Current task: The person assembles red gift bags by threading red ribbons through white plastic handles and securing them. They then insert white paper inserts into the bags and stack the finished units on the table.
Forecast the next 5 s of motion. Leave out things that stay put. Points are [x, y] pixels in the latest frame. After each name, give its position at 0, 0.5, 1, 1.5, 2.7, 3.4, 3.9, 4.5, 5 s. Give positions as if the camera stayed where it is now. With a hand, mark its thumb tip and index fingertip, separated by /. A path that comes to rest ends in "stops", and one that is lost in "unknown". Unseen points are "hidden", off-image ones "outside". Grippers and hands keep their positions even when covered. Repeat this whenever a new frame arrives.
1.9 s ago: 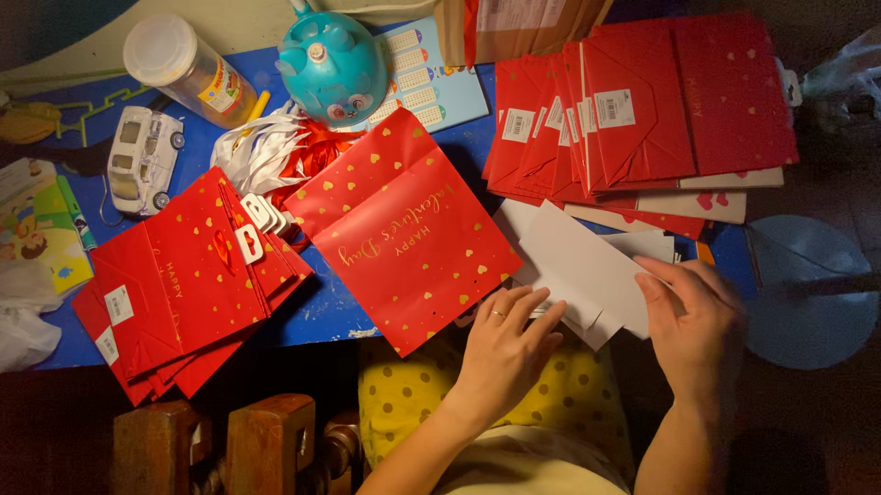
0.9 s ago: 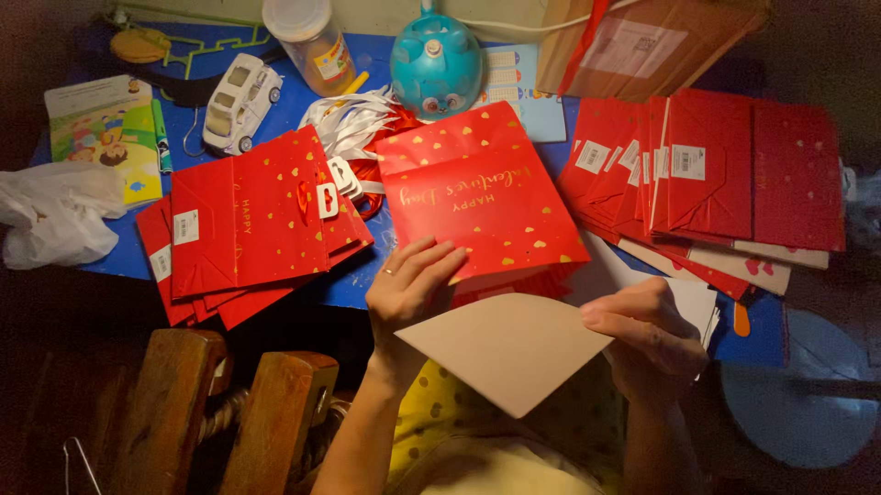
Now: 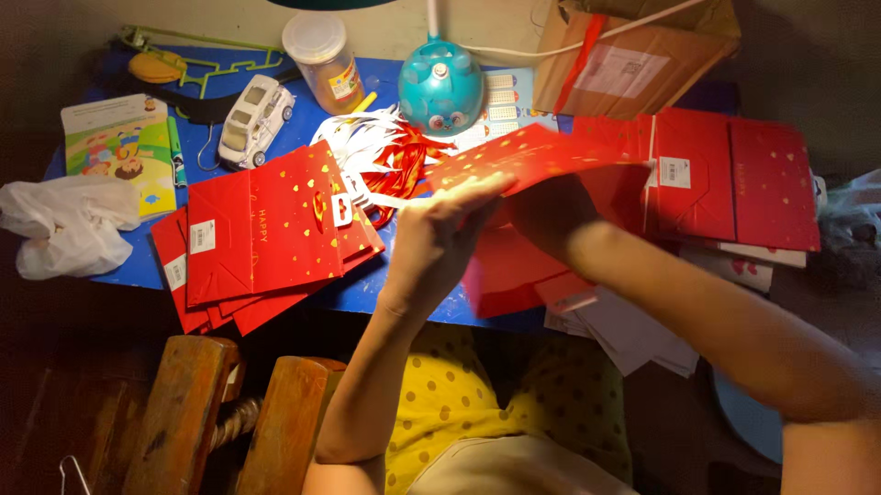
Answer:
red Valentine's gift bag: [530, 213] [540, 199] [519, 221] [498, 241] [482, 216] [484, 229] [472, 206] [457, 210] [495, 250]
left hand: [494, 206]/[505, 180] [479, 192]/[487, 171] [473, 205]/[480, 183] [437, 204]/[446, 176] [438, 242]/[397, 198] [440, 252]/[414, 205] [445, 255]/[404, 212] [468, 266]/[480, 224] [452, 260]/[435, 241]
right hand: [527, 213]/[530, 217] [523, 205]/[524, 205] [466, 223]/[468, 216] [627, 217]/[608, 215] [531, 259]/[561, 211] [516, 256]/[528, 223] [518, 248]/[540, 205] [539, 247]/[536, 221] [557, 245]/[570, 215]

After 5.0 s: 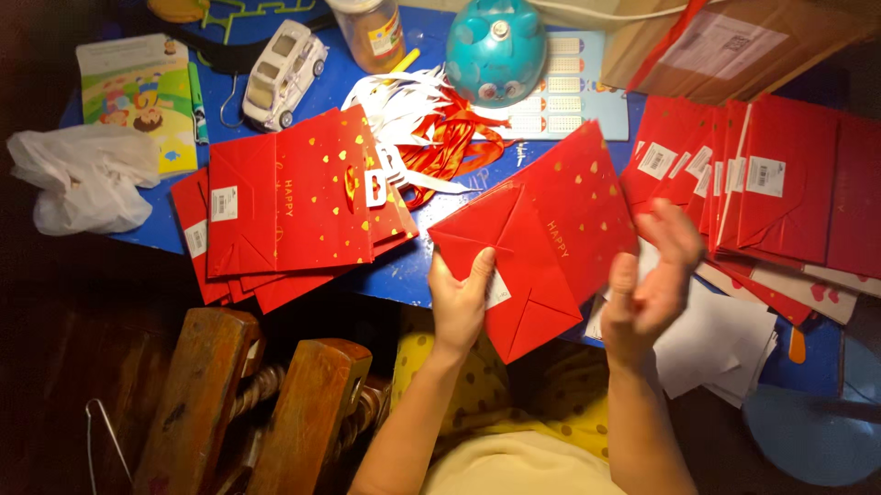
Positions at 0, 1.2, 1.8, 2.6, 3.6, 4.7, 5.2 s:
red Valentine's gift bag: [534, 241] [518, 257] [515, 245] [496, 255] [500, 255] [493, 260] [493, 259]
red ribbon: hidden hidden hidden hidden hidden [495, 170] [567, 139]
left hand: [488, 250]/[470, 226] [485, 290]/[473, 252] [560, 332]/[520, 246] [554, 263]/[518, 214] [557, 244]/[545, 250] [539, 254]/[526, 261] [543, 254]/[530, 262]
right hand: [614, 249]/[633, 216] [560, 276]/[558, 257] [564, 275]/[562, 257] [567, 268]/[568, 245] [516, 145]/[521, 140] [544, 159]/[543, 144] [686, 111]/[685, 105]

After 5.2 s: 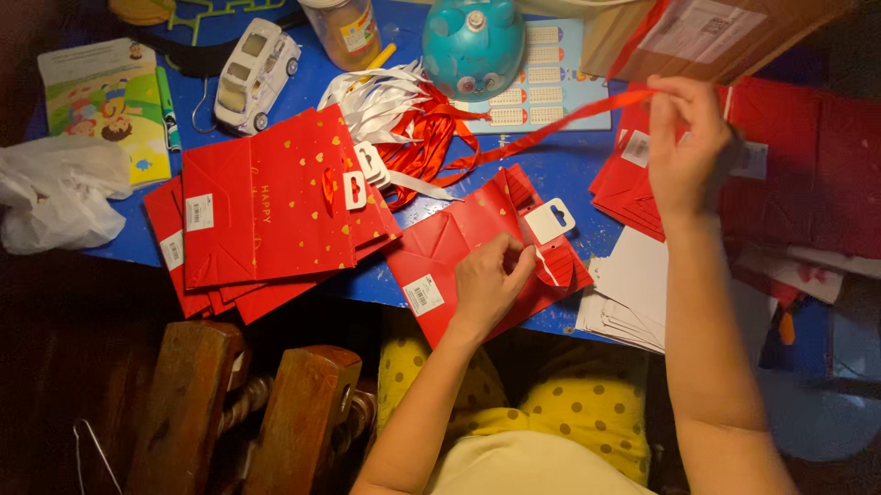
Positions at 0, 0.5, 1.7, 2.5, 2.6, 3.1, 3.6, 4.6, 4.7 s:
red ribbon: [551, 129] [613, 174] [615, 204] [509, 239] [509, 238] [511, 254] [513, 266] [521, 247] [525, 242]
left hand: [532, 248]/[519, 256] [519, 253]/[511, 256] [531, 263]/[522, 253] [426, 222]/[432, 223] [427, 221]/[432, 221] [482, 192]/[490, 187] [501, 214]/[498, 212] stops
right hand: [668, 96]/[667, 91] [574, 204]/[567, 191] [541, 253]/[544, 235] [550, 255]/[536, 241] [550, 255]/[535, 240] [547, 220]/[532, 201] [524, 212]/[510, 204] [557, 178]/[546, 177] [570, 170]/[560, 169]

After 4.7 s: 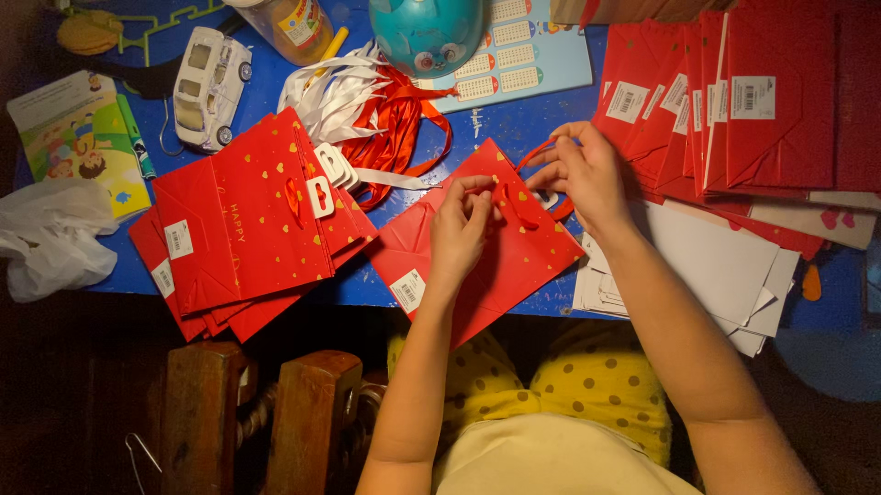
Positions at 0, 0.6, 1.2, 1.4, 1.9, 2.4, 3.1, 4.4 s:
red Valentine's gift bag: [475, 243] [478, 241] [480, 235] [480, 236] [481, 238] [482, 238] [497, 256] [526, 272]
red ribbon: [520, 216] [526, 198] [524, 204] [512, 206] [506, 203] [513, 206] [536, 227] [529, 268]
left hand: [486, 192]/[491, 181] [494, 192]/[495, 180] [497, 186]/[498, 176] [485, 184]/[484, 170] [475, 194]/[479, 188] [480, 200]/[485, 194] [515, 213]/[516, 219] [484, 238]/[489, 248]
right hand: [559, 131]/[548, 131] [558, 134]/[549, 122] [561, 233]/[541, 222] [535, 239]/[537, 238] [531, 231]/[526, 224] [528, 199]/[528, 187] [551, 244]/[547, 237] [602, 340]/[623, 207]

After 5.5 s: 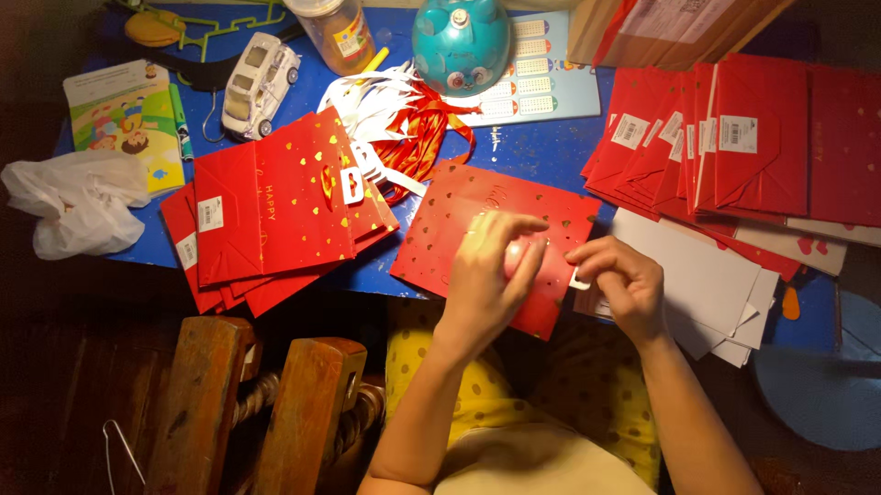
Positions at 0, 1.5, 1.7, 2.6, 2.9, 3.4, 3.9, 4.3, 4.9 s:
red Valentine's gift bag: [493, 247] [485, 245] [485, 245] [485, 243] [483, 242] stops
red ribbon: hidden [505, 199] [512, 211] [652, 212] [652, 250] [651, 281] [639, 288] stops
left hand: [545, 255]/[534, 236] [512, 216]/[514, 206] [496, 213]/[495, 201] [534, 234]/[530, 228] [579, 281]/[550, 225] [526, 258]/[515, 251] [526, 261]/[523, 263] [527, 274]/[525, 267] [513, 255]/[513, 254]
right hand: [601, 268]/[584, 271] [529, 233]/[535, 238] [530, 249]/[538, 254] [732, 171]/[724, 168] [712, 188]/[704, 182] [565, 241]/[561, 234] [541, 267]/[543, 264] [546, 275]/[550, 268] [536, 261]/[551, 245]

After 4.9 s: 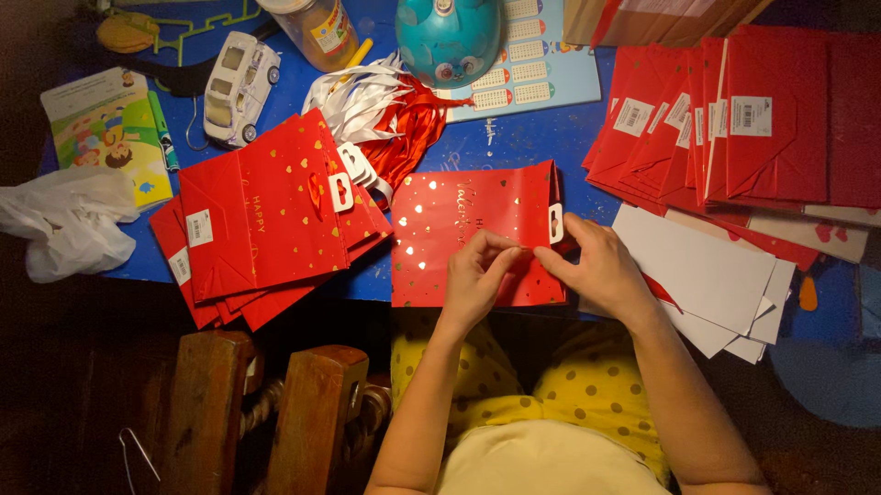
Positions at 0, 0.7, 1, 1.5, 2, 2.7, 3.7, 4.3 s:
red ribbon: [644, 279] [524, 240] [518, 244] [494, 256] [500, 241] [507, 246] [517, 256] [519, 257]
left hand: [514, 249]/[514, 248] [464, 225]/[463, 230] [472, 230]/[470, 231] [451, 201]/[456, 198] [424, 203]/[432, 200] [419, 203]/[427, 199] [523, 201]/[523, 194] [521, 207]/[522, 209]
right hand: [539, 255]/[554, 237] [547, 253]/[551, 207] [544, 255]/[542, 218] [545, 267]/[546, 215] [552, 253]/[554, 251] [527, 265]/[522, 245] [569, 236]/[559, 201] [563, 227]/[549, 204]

